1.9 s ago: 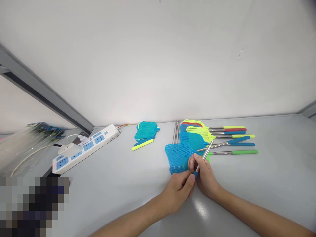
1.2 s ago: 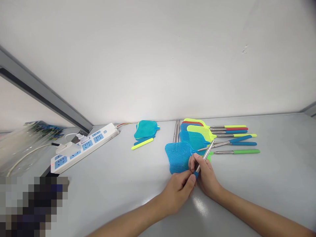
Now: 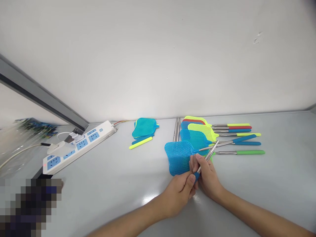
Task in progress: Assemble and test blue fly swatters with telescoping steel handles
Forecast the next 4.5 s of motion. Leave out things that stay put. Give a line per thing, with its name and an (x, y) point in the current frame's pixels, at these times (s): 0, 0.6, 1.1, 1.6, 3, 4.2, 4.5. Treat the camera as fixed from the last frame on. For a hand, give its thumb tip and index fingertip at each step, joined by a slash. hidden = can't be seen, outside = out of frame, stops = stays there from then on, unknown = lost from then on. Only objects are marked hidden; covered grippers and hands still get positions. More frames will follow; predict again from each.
blue mesh swatter head: (145, 127) (145, 127) (145, 127) (145, 127) (147, 128) (158, 217) (157, 216)
steel telescoping handle with blue grip: (198, 172) (200, 171) (198, 169) (211, 181) (213, 183) (222, 219) (222, 219)
left hand: (195, 175)/(197, 192) (198, 177)/(196, 192) (194, 172)/(196, 187) (204, 180)/(203, 201) (153, 133)/(149, 128) (168, 179)/(173, 183) (172, 181)/(173, 185)
right hand: (197, 155)/(198, 171) (200, 154)/(199, 170) (200, 146)/(200, 164) (216, 144)/(225, 167) (216, 143)/(225, 166) (188, 186)/(183, 203) (188, 192)/(185, 210)

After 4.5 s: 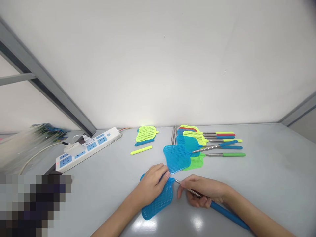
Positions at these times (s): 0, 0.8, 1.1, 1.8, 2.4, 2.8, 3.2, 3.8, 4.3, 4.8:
blue mesh swatter head: (157, 196) (155, 195) (155, 193) (156, 193) (157, 194) (158, 195) (158, 193) (158, 193) (148, 182) (159, 173)
steel telescoping handle with blue grip: (208, 202) (208, 201) (209, 206) (210, 204) (209, 204) (210, 205) (209, 206) (209, 203) (194, 174) (199, 158)
left hand: (169, 173)/(170, 179) (169, 175)/(170, 180) (171, 181)/(168, 186) (172, 182)/(169, 188) (171, 179)/(169, 186) (172, 180)/(171, 187) (176, 189)/(172, 196) (176, 185)/(173, 192) (165, 169)/(162, 175) (153, 155)/(152, 155)
right hand: (181, 182)/(180, 199) (182, 183)/(180, 202) (180, 190)/(181, 212) (181, 192)/(176, 203) (181, 190)/(175, 199) (180, 192)/(175, 204) (182, 203)/(179, 215) (181, 192)/(184, 207) (203, 171)/(203, 175) (208, 148)/(206, 155)

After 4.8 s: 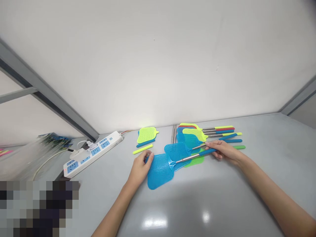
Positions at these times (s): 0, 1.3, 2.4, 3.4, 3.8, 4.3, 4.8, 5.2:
blue mesh swatter head: (160, 170) (160, 172) (171, 177) (169, 176) (169, 175) stops
steel telescoping handle with blue grip: (199, 154) (198, 155) (215, 163) (214, 163) stops
left hand: (154, 154)/(154, 155) (155, 155)/(155, 155) (165, 160)/(171, 164) (164, 159)/(171, 163) (164, 158)/(169, 163) (164, 157)/(170, 159) stops
right hand: (207, 143)/(206, 151) (205, 140)/(204, 148) (220, 151)/(228, 162) (219, 150)/(229, 160) (218, 150)/(228, 159) (217, 149)/(227, 157) (216, 150)/(227, 158) (214, 152)/(225, 157)

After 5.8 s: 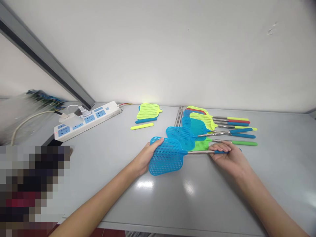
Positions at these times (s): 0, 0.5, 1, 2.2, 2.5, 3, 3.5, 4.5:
blue mesh swatter head: (166, 157) (166, 156) (157, 159) (132, 145) (134, 145) (146, 138) (151, 139) (152, 139)
steel telescoping handle with blue grip: (214, 152) (213, 151) (208, 150) (188, 150) (190, 150) (198, 146) (203, 146) (202, 146)
left hand: (165, 139)/(172, 143) (159, 135)/(168, 143) (172, 149)/(181, 150) (156, 142)/(164, 146) (157, 142)/(162, 151) (155, 144)/(162, 151) (158, 141)/(162, 153) (158, 140)/(162, 152)
right hand: (220, 142)/(229, 151) (219, 141)/(229, 148) (214, 139)/(212, 142) (198, 147)/(187, 146) (198, 147)/(188, 145) (207, 144)/(199, 142) (209, 141)/(205, 144) (208, 142)/(203, 143)

